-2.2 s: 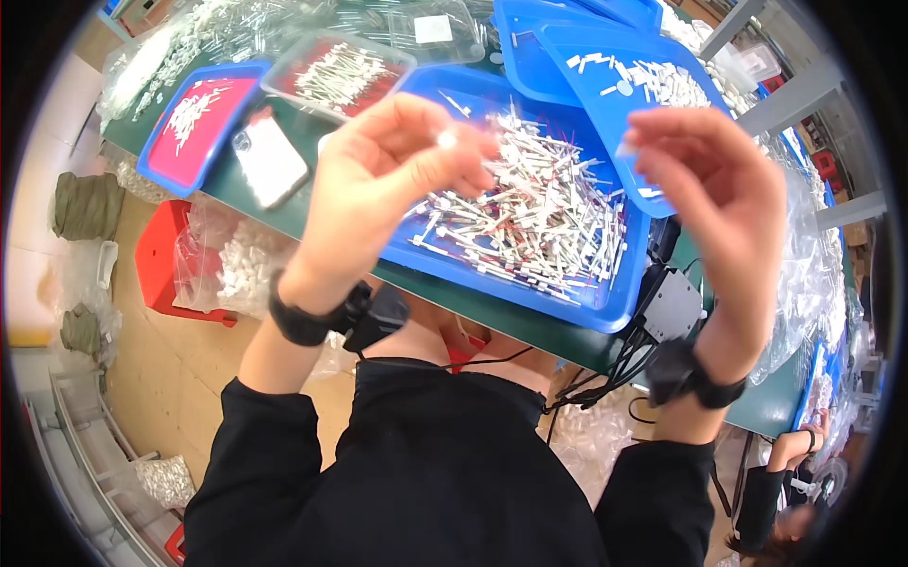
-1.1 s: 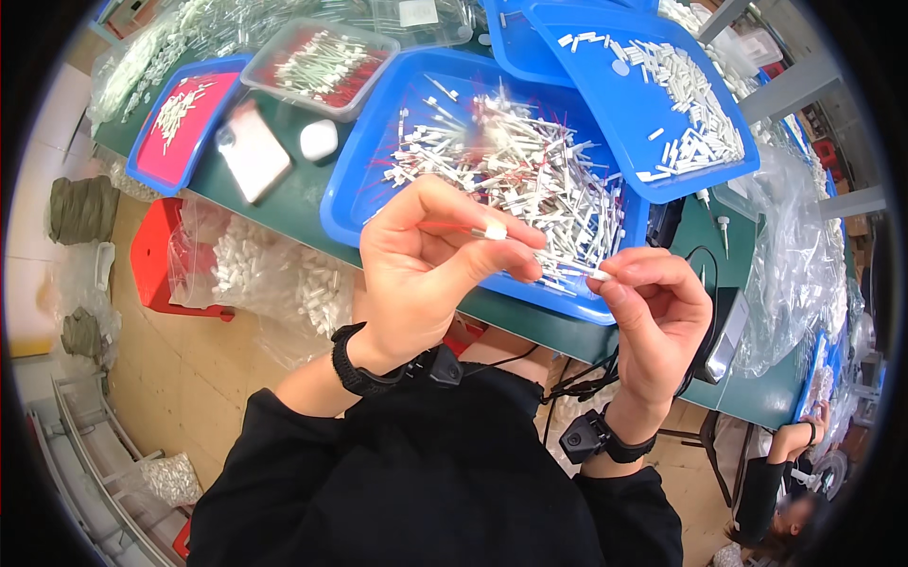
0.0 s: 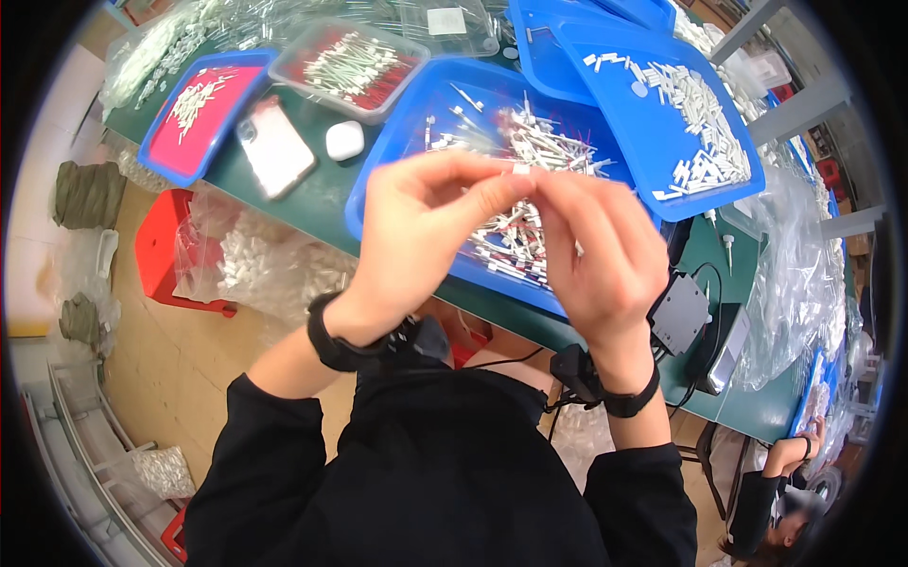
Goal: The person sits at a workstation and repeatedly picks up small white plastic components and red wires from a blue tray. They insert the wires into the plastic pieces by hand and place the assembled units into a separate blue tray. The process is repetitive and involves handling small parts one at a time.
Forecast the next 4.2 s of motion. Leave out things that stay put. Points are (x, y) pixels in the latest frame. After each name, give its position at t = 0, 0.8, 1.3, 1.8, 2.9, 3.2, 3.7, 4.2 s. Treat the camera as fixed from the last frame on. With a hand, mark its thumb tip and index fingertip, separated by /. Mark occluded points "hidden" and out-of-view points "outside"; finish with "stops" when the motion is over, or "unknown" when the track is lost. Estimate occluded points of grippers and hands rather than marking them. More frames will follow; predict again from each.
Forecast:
white stem with red wire: hidden hidden (376, 8) outside (565, 244) (568, 267) (558, 272) hidden
small white plastic sleeve: hidden hidden (664, 140) (713, 125) (621, 257) (587, 269) (572, 276) hidden
left hand: (523, 193)/(524, 178) (362, 49)/(363, 50) (369, 21)/(371, 6) outside (579, 264)/(598, 210) (551, 267)/(571, 253) (540, 268)/(559, 258) (470, 115)/(458, 74)
right hand: (552, 199)/(550, 172) (690, 144)/(693, 126) (673, 155)/(674, 147) (721, 131)/(719, 120) (629, 269)/(627, 255) (595, 275)/(607, 268) (582, 280)/(582, 268) (547, 163)/(547, 135)

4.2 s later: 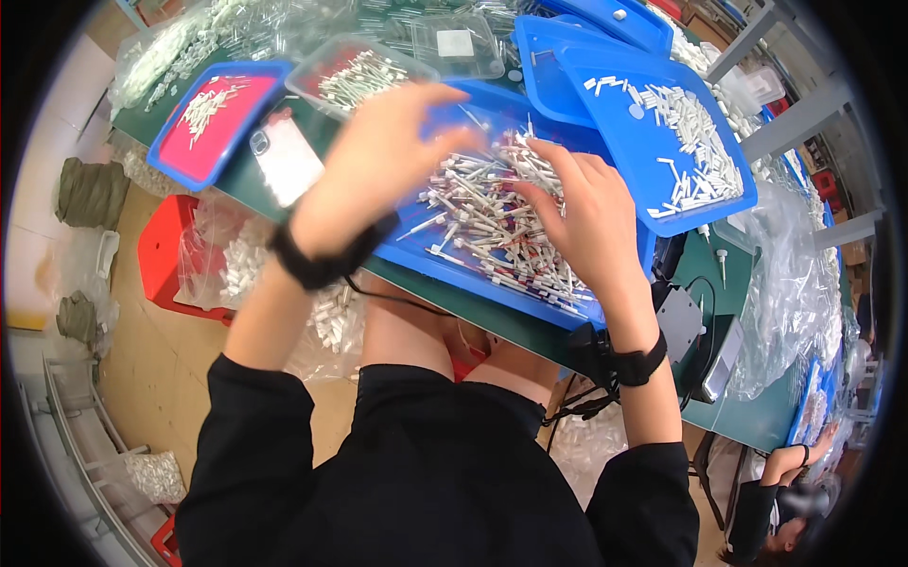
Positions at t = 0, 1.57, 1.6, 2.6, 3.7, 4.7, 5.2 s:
white stem with red wire: hidden (603, 239) (605, 240) (582, 279) hidden hidden hidden
small white plastic sleeve: hidden (652, 254) (654, 257) (597, 280) hidden hidden hidden
white stem with red wire: hidden hidden hidden hidden hidden (614, 207) (641, 250)
small white plastic sleeve: hidden hidden hidden hidden hidden (649, 228) (652, 259)
left hand: (466, 137)/(454, 97) (570, 237)/(587, 227) (572, 238)/(589, 228) (553, 261)/(583, 262) (353, 71)/(359, 68) (576, 197)/(612, 189) (599, 235)/(624, 234)
right hand: (539, 181)/(539, 154) (658, 260)/(649, 241) (658, 261)/(650, 242) (592, 285)/(609, 275) (658, 189)/(667, 173) (631, 244)/(657, 204) (650, 270)/(676, 229)

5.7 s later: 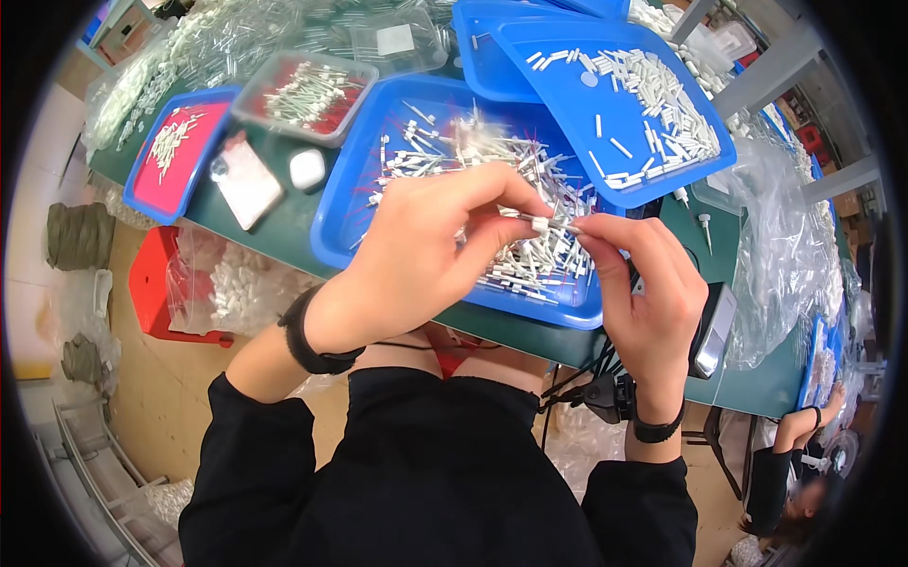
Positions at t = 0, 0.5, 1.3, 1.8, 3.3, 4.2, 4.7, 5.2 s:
small white plastic sleeve: (570, 228) (537, 232) hidden hidden hidden hidden hidden hidden
white stem with red wire: hidden hidden hidden hidden (455, 349) (374, 444) (387, 381) hidden
small white plastic sleeve: hidden hidden hidden (664, 123) (482, 356) (393, 450) (396, 385) hidden
left hand: (506, 228)/(535, 205) (498, 234)/(514, 222) (326, 98)/(332, 93) (328, 86)/(329, 74) (443, 349)/(438, 330) (371, 448)/(360, 442) (373, 395)/(367, 365) (296, 99)/(310, 85)
right hand: (592, 238)/(595, 225) (537, 241)/(540, 218) (618, 155)/(620, 148) (670, 140)/(676, 126) (496, 359)/(499, 355) (408, 454)/(407, 453) (408, 398)/(410, 396) (562, 187)/(568, 167)

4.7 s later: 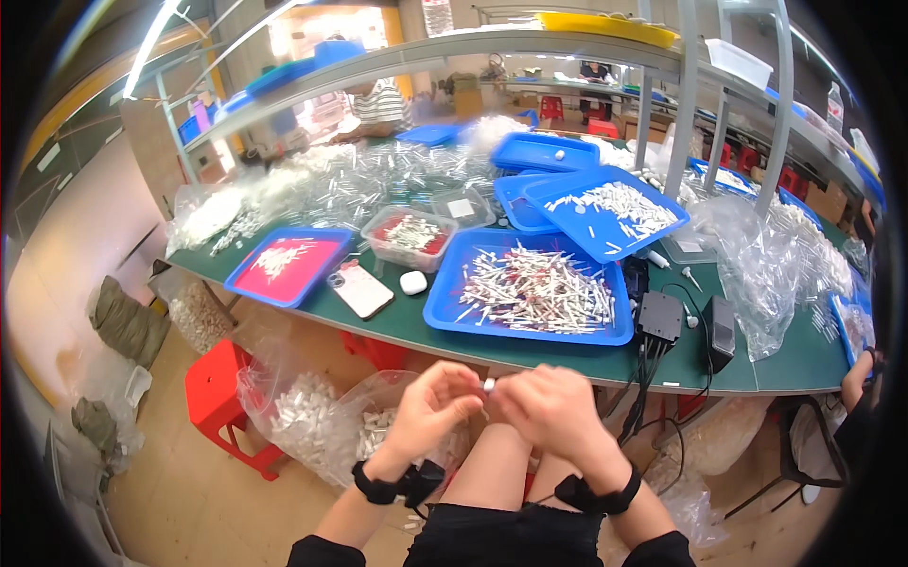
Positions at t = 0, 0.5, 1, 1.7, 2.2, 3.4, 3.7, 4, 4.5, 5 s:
white stem with red wire: hidden hidden hidden (529, 237) (556, 283) (527, 297) hidden hidden hidden hidden
small white plastic sleeve: hidden hidden (620, 239) (545, 245) (569, 279) (535, 297) hidden hidden hidden hidden
white stem with red wire: hidden hidden hidden hidden hidden hidden hidden hidden (462, 219) (512, 250)
small white plastic sleeve: hidden hidden hidden hidden (586, 229) (586, 229) (586, 229) (586, 229) (582, 220) (575, 274)
left hand: (476, 400)/(472, 377) (403, 240)/(411, 233) (422, 228)/(423, 229) (526, 236)/(529, 235) (541, 289)/(556, 281) (524, 299)/(526, 294) (483, 250)/(485, 238) (427, 255)/(433, 250) (460, 222)/(460, 214) (509, 254)/(507, 244)
right hand: (504, 397)/(506, 391) (578, 266)/(580, 260) (626, 238)/(629, 236) (549, 253)/(545, 245) (573, 285)/(567, 276) (550, 311)/(541, 291) (536, 262)/(534, 251) (599, 232)/(608, 224) (589, 225)/(584, 210) (575, 274)/(565, 260)

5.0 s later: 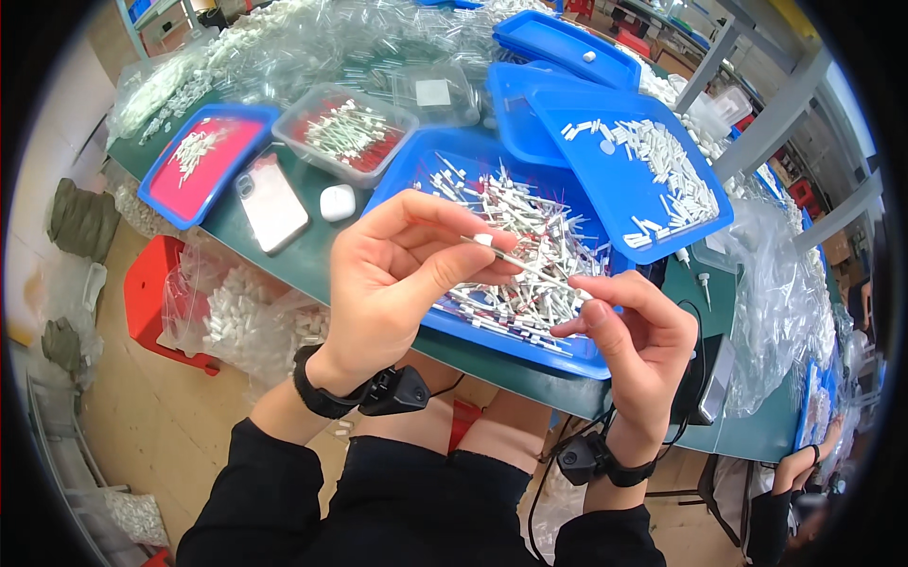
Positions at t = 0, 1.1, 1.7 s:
white stem with red wire: (484, 242) (514, 316) (516, 317)
small white plastic sleeve: (583, 295) (537, 318) (528, 319)
left hand: (477, 250)/(478, 226) (495, 315)/(501, 309) (488, 310)/(494, 320)
right hand: (584, 308)/(578, 279) (541, 321)/(543, 304) (523, 327)/(526, 309)

